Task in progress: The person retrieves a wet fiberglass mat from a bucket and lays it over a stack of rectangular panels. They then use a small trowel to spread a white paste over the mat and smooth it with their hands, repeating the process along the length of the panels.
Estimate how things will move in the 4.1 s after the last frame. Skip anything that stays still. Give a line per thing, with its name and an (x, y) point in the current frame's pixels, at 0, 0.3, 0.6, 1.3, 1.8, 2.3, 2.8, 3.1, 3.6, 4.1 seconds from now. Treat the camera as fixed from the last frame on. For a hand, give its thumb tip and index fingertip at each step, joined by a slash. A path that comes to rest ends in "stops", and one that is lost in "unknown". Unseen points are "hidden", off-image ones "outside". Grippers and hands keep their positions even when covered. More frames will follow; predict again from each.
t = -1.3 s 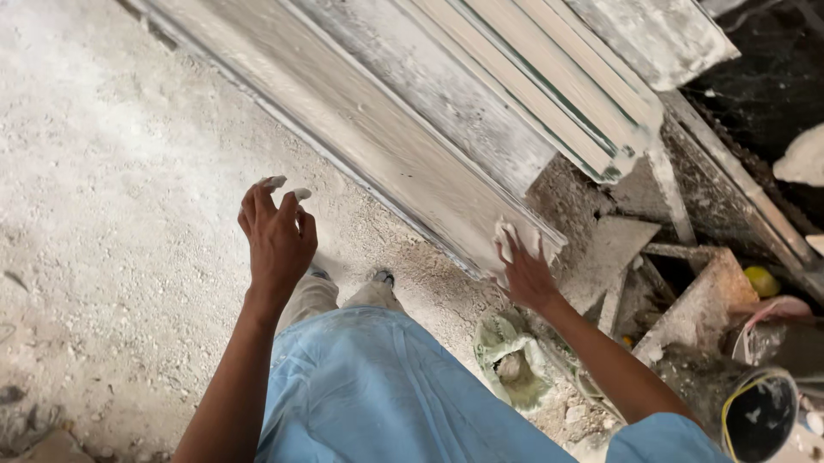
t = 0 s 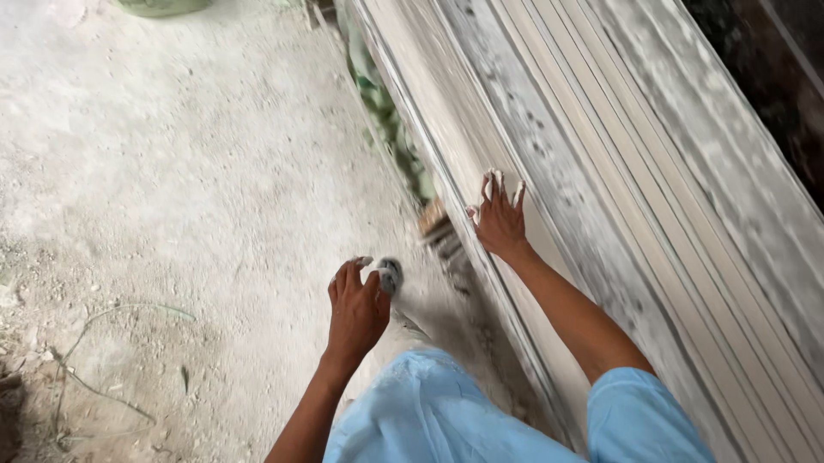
left hand: (380, 295)/(379, 279) (334, 177)/(335, 160) (323, 91)/(319, 78) outside outside outside (367, 19)/outside (416, 116)/(403, 86) (487, 296)/(472, 265) outside
right hand: (464, 206)/(485, 168) (408, 100)/(424, 63) (364, 11)/outside outside outside outside (443, 78)/(446, 49) (481, 156)/(486, 129) (564, 314)/(570, 285) outside/(663, 461)

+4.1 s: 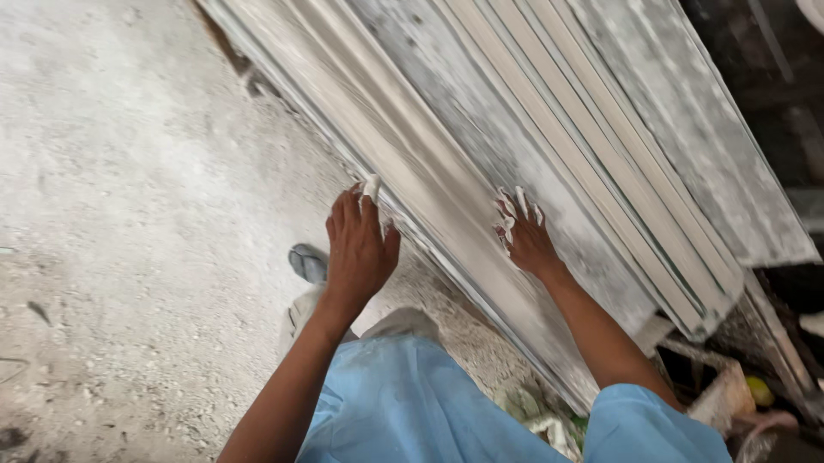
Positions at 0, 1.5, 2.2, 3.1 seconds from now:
left hand: (393, 228)/(368, 192) (563, 396)/(555, 371) (439, 337)/(420, 312) (571, 406)/(583, 389)
right hand: (499, 229)/(499, 201) (618, 337)/(603, 341) (566, 296)/(563, 288) (573, 394)/(569, 380)

